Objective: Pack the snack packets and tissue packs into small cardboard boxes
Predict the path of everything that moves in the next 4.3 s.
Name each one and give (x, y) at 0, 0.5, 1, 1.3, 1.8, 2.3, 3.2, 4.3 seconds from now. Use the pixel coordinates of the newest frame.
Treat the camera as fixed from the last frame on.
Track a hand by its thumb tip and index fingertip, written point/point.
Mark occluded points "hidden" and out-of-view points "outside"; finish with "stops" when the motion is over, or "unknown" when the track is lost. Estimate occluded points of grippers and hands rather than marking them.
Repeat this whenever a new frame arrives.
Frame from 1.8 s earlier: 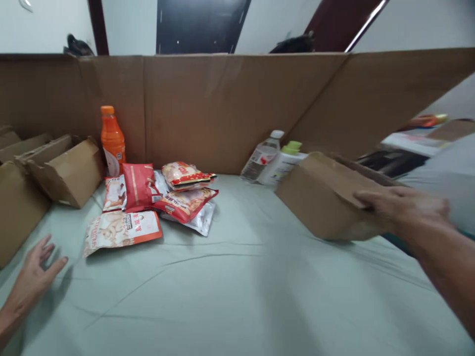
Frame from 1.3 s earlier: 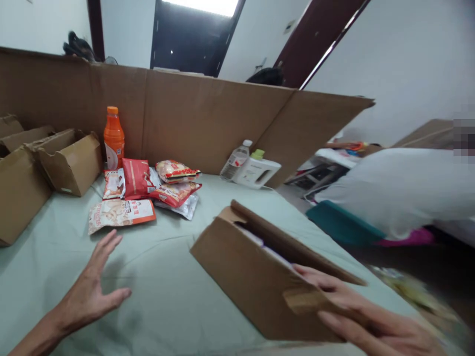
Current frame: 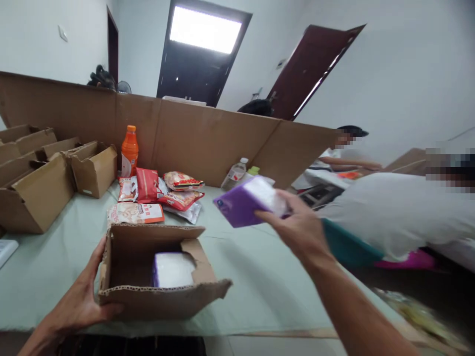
small cardboard box: (157, 273) (159, 265) (164, 268) (168, 264) (164, 270) (146, 234) (149, 230) (152, 230)
purple tissue pack: (249, 202) (230, 218) stops
purple tissue pack: (174, 271) (174, 271) (227, 208) (208, 226) (204, 223) stops
left hand: (124, 302)/(110, 235) (124, 295)/(109, 235) (119, 307)/(112, 237) (126, 302)/(110, 239) (115, 302)/(112, 255) (110, 257)/(107, 238) (120, 256)/(117, 244) (121, 258)/(118, 245)
right hand: (254, 207)/(266, 193) (200, 244)/(186, 234) (223, 201)/(219, 173) (205, 221)/(200, 204) (228, 275)/(222, 258) (168, 264)/(165, 246) (170, 261)/(171, 250) (174, 266)/(175, 256)

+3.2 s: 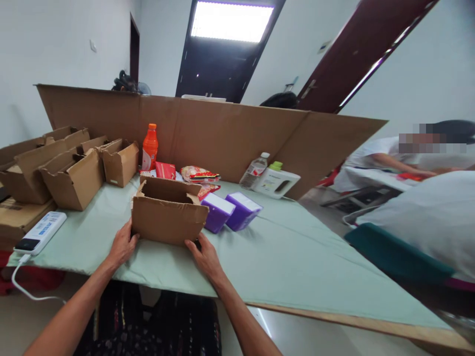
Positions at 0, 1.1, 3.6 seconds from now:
small cardboard box: (168, 213) (171, 212) (171, 194)
left hand: (143, 231)/(141, 221) (144, 232)/(141, 223) (138, 205)/(141, 184)
right hand: (185, 239)/(187, 231) (189, 243)/(190, 237) (216, 200)/(205, 193)

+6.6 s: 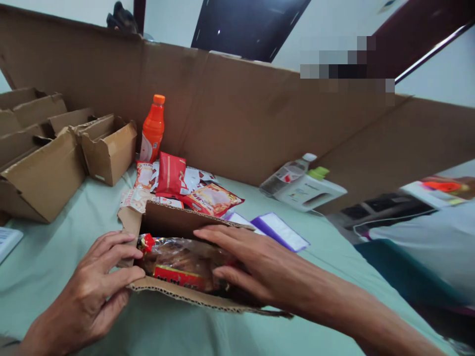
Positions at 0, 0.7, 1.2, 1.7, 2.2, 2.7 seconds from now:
small cardboard box: (197, 265) (197, 259) (197, 257) (197, 256) (197, 255) (186, 255)
red and clear rice cracker packet: (186, 263) (201, 250) (201, 250) (201, 250) (201, 250) hidden
left hand: (119, 276)/(146, 280) (134, 274)/(125, 226) (146, 269)/(161, 255) (148, 269)/(162, 253) (150, 246)/(154, 221) (146, 248)/(164, 233)
right hand: (215, 265)/(188, 236) (285, 269)/(267, 256) (256, 269)/(236, 254) (248, 271)/(225, 245) (253, 241)/(249, 209) (223, 295)/(211, 243)

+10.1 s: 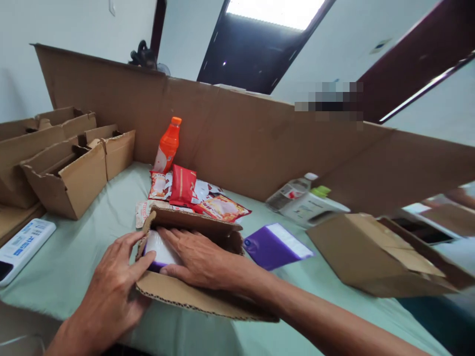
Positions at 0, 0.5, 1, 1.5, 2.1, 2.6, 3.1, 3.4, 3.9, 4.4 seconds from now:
small cardboard box: (193, 265) (188, 260) (182, 265) (187, 262) (193, 259) (202, 253) (197, 248) (195, 250) (185, 252) (183, 253)
purple tissue pack: (276, 246) (280, 240) (288, 229) (211, 247) (201, 251) (210, 254) (203, 251) (205, 243) hidden hidden
purple tissue pack: (160, 251) (166, 250) (166, 250) (166, 250) (166, 250) (171, 252) (174, 249) (176, 240) hidden hidden
left hand: (137, 277)/(158, 258) (133, 271)/(153, 252) (131, 276)/(150, 250) (137, 276)/(150, 252) (136, 276)/(150, 250) (139, 275)/(162, 255) (158, 263)/(160, 248) (156, 256)/(155, 241) (151, 250)/(160, 227) (153, 256)/(160, 232)

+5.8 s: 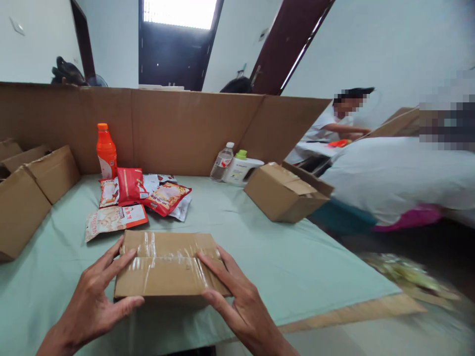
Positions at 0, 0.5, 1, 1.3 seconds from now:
right hand: (207, 287)/(200, 254) (205, 285)/(200, 253) (212, 291)/(215, 250) (208, 285)/(206, 248)

